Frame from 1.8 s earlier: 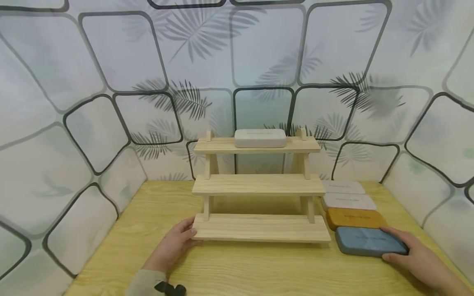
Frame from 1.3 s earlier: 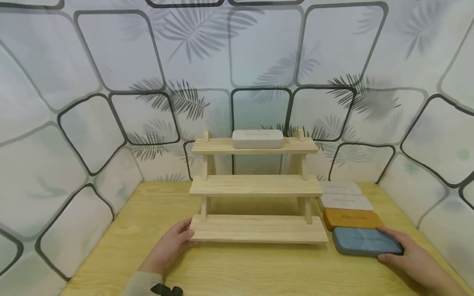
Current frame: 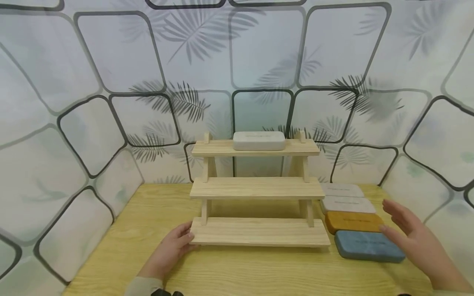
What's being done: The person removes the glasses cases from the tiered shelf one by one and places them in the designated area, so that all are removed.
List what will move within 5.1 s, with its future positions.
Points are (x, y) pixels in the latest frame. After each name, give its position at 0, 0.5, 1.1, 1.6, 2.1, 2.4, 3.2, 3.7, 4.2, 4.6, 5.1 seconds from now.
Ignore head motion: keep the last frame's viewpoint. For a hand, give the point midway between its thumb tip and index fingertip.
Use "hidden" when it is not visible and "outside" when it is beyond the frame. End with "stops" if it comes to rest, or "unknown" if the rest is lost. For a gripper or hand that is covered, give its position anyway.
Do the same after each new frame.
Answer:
right hand: (380, 211) (343, 189) (323, 180) (312, 172) (295, 159) (286, 150) (277, 140) (275, 137) (273, 136) (271, 138) (271, 141)

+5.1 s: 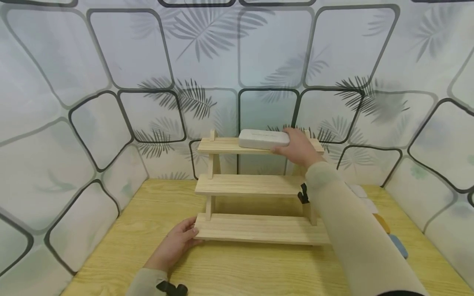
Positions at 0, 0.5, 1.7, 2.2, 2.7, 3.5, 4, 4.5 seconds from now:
white glasses case: (264, 139) (269, 143) (309, 164) (334, 188) (358, 209) (388, 245) (389, 259) (387, 268)
right hand: (276, 140) (280, 145) (322, 164) (346, 188) (372, 208) (400, 240) (401, 252) (399, 257)

